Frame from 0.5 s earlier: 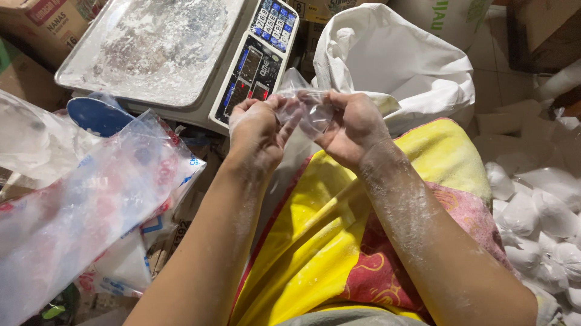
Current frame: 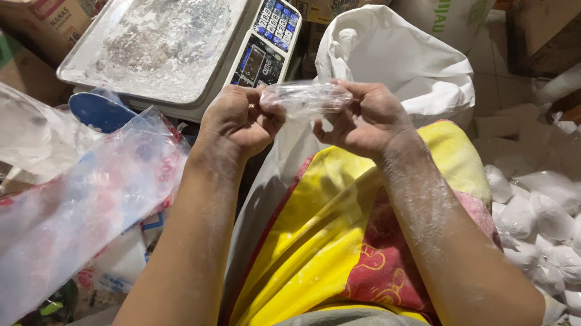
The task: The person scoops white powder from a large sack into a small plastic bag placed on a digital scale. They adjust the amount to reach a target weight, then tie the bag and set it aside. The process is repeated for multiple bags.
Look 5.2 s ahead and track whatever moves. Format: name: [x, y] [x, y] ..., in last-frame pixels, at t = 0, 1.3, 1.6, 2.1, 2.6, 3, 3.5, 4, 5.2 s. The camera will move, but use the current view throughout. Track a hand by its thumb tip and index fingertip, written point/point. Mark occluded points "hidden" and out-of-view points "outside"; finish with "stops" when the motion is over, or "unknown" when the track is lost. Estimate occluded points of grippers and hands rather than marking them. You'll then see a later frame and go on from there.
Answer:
small clear plastic bag: [304, 100] [99, 73] [72, 70] [74, 73] [127, 55] [253, 40] [306, 41] hidden hidden
blue plastic scoop: [100, 112] hidden hidden hidden [172, 117] [313, 58] [411, 67] [396, 70] [386, 82]
large white powder sack: [396, 68] [396, 68] [396, 68] [396, 68] [396, 68] [396, 68] [396, 68] [395, 79] [394, 52]
left hand: [264, 88]/[268, 86] [82, 104]/[77, 54] [54, 109]/[34, 60] [67, 103]/[46, 57] [78, 73]/[68, 37] [211, 53]/[214, 21] [317, 45]/[288, 34] [357, 49]/[305, 55] [329, 38]/[321, 43]
right hand: [344, 81]/[330, 86] [203, 133]/[190, 125] [185, 147]/[170, 131] [185, 137]/[166, 117] [232, 122]/[232, 116] [364, 87]/[360, 87] [447, 83]/[442, 91] [422, 85]/[420, 85] [386, 109]/[386, 113]

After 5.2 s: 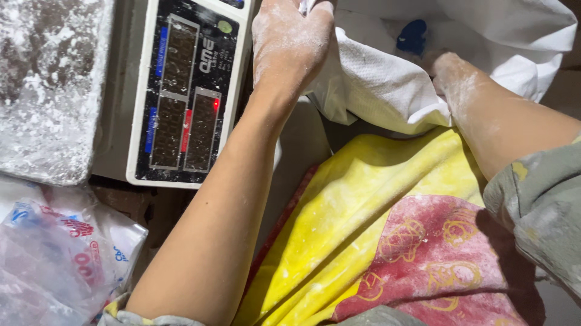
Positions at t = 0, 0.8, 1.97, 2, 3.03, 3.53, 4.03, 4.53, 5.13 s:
small clear plastic bag: hidden hidden [335, 32] [337, 30] [355, 64] [262, 23] outside outside outside
blue plastic scoop: [412, 38] [365, 43] outside outside [490, 50] outside outside outside [519, 5]
large white powder sack: [436, 59] [423, 55] [471, 159] stops
left hand: [323, 0]/outside [342, 5]/[318, 38] [320, 62]/[316, 35] [323, 61]/[322, 41] [407, 48]/outside unknown
right hand: [406, 69]/[405, 72] [385, 63]/[379, 70] outside/[571, 28] outside outside outside [448, 10]/[402, 34] [512, 15]/[462, 34] [573, 51]/[536, 65]

